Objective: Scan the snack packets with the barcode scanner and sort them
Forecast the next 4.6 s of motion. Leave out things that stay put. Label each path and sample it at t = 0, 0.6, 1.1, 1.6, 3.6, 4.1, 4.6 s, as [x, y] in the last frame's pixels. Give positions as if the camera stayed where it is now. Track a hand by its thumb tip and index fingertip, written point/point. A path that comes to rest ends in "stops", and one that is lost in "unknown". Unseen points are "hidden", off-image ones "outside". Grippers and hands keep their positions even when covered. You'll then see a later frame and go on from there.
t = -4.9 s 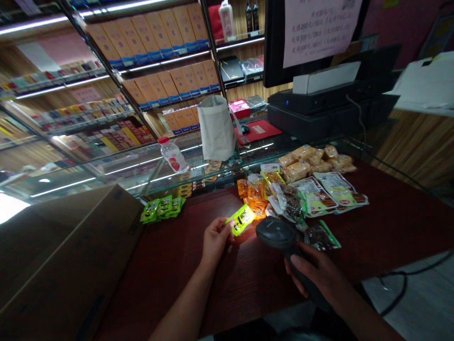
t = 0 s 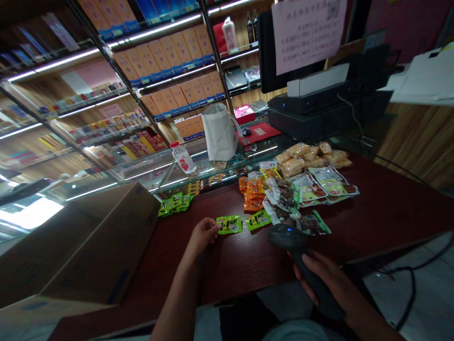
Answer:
black handheld barcode scanner: [298, 252] [304, 274] [301, 294] [305, 297] hidden hidden [293, 233]
small green snack packet: [229, 224] [235, 229] [230, 226] [232, 226] [260, 234] stops
small green snack packet: hidden hidden hidden hidden [173, 202] [197, 194] [233, 201]
left hand: [224, 225]/[216, 227] [229, 234]/[226, 234] [224, 234]/[220, 233] [224, 235]/[222, 236] [182, 200]/[172, 206] [195, 197]/[194, 196] [228, 204]/[226, 210]
right hand: [300, 254]/[297, 270] [307, 281]/[305, 295] [304, 310]/[300, 315] [307, 312]/[302, 318] unknown

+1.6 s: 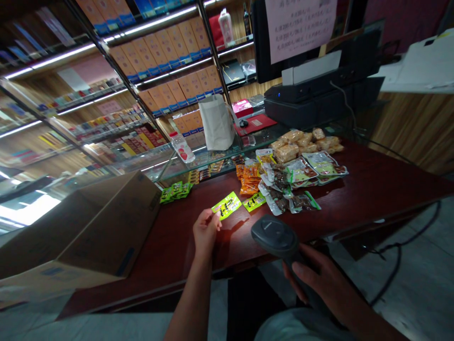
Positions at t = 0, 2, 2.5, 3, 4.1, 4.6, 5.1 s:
black handheld barcode scanner: [289, 253] hidden hidden [283, 208] [276, 210] [284, 214] [279, 210]
small green snack packet: [227, 206] [255, 213] stops
small green snack packet: hidden [172, 191] [194, 182] [230, 187] [244, 195] [252, 203] [252, 203]
left hand: [220, 214]/[218, 215] [181, 187]/[172, 193] [193, 182]/[192, 182] [224, 186]/[222, 192] [236, 194]/[233, 200] [243, 199]/[240, 206] [189, 191]/[178, 188]

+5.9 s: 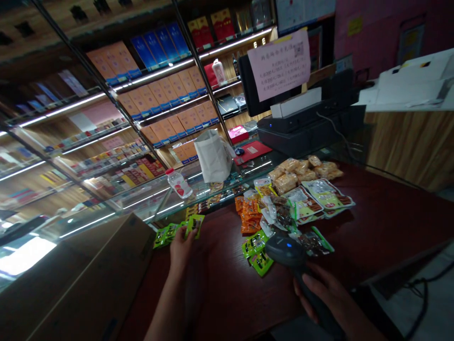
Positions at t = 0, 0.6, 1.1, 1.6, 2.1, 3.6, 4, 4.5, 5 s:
black handheld barcode scanner: [297, 265] [300, 280] [303, 289] [321, 274] [316, 270] [316, 270] [321, 270] [318, 281] [315, 287]
small green snack packet: [192, 226] [240, 252] [249, 250] [253, 239] [256, 241] stops
small green snack packet: hidden hidden hidden hidden hidden [214, 252] [223, 255] [243, 252] [252, 255]
left hand: [196, 229]/[194, 229] [237, 260]/[234, 261] [244, 260]/[239, 261] [249, 240]/[243, 240] [205, 232]/[202, 234] [214, 249]/[208, 248] [221, 250]/[212, 255] [240, 255]/[234, 258] [252, 258]/[244, 261]
right hand: [299, 272]/[296, 286] [304, 292]/[299, 303] [309, 302]/[302, 303] [323, 280]/[316, 292] [320, 276]/[315, 294] [318, 276]/[316, 295] [324, 275]/[320, 293] [323, 289]/[318, 306] [321, 295]/[315, 309]

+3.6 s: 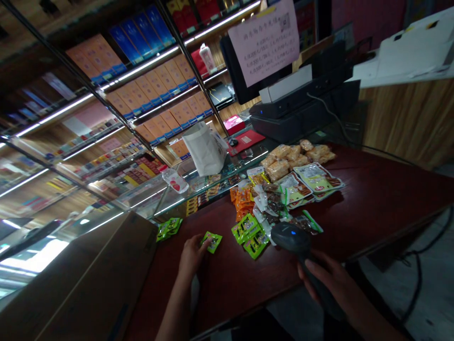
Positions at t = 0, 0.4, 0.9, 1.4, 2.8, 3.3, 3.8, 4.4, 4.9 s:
black handheld barcode scanner: [301, 251] [305, 251] [300, 261] [298, 266] [297, 257] [295, 250] [289, 247] [287, 248] [290, 246]
small green snack packet: [211, 242] [218, 243] [233, 239] [242, 241] [244, 215] stops
small green snack packet: hidden hidden hidden hidden hidden hidden [168, 227] [212, 244] [213, 244]
left hand: [211, 238]/[205, 238] [215, 239]/[208, 244] [230, 243]/[226, 246] [240, 244]/[235, 248] [238, 215]/[233, 225] [178, 227]/[173, 225] [170, 229]/[174, 230] [195, 256]/[203, 252] [209, 246]/[202, 248]
right hand: [301, 257]/[301, 273] [306, 255]/[304, 271] [303, 268]/[300, 282] [301, 273]/[298, 286] [297, 260]/[296, 275] [301, 257]/[300, 276] [295, 259]/[294, 274] [293, 257]/[295, 277] [292, 253]/[293, 273]

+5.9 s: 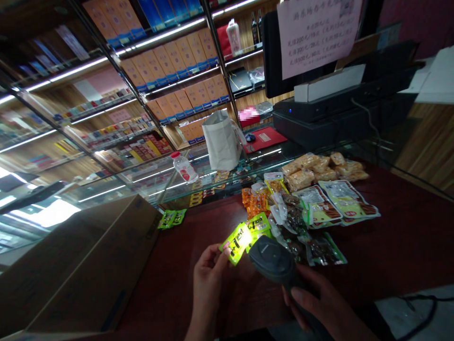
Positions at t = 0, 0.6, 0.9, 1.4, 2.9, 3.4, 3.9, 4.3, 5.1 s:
black handheld barcode scanner: [285, 273] [302, 263] [306, 263] [303, 272] hidden hidden [302, 260] [297, 258] [292, 264]
small green snack packet: [236, 242] [240, 232] [246, 224] [245, 232] [260, 216] stops
small green snack packet: hidden hidden hidden hidden [166, 221] [166, 221] [205, 225] [233, 229] [239, 230]
left hand: [231, 250]/[228, 251] [236, 237]/[233, 238] [241, 229]/[237, 229] [240, 237]/[235, 237] [172, 222]/[168, 219] [169, 223]/[164, 222] [200, 232]/[194, 231] [228, 238]/[223, 238] [234, 240]/[228, 240]
right hand: [290, 286]/[282, 290] [308, 273]/[299, 283] [314, 274]/[303, 283] [308, 283]/[301, 295] unknown

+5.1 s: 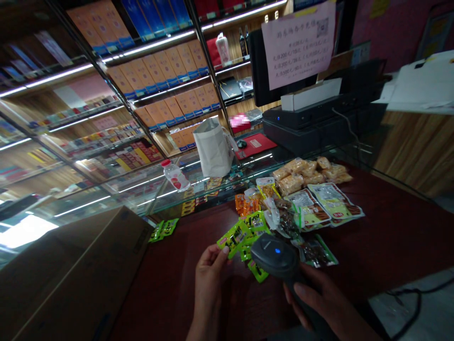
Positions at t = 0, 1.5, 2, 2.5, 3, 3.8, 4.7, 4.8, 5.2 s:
small green snack packet: [233, 239] [249, 212] stops
small green snack packet: [169, 227] [169, 227] [166, 228] [194, 243] [207, 254] [231, 246] [237, 243] stops
left hand: [228, 249]/[222, 249] [197, 225]/[195, 225] [178, 225]/[165, 223] [206, 246]/[199, 238] [210, 249]/[203, 249] [225, 249]/[219, 254] [231, 245]/[224, 257] stops

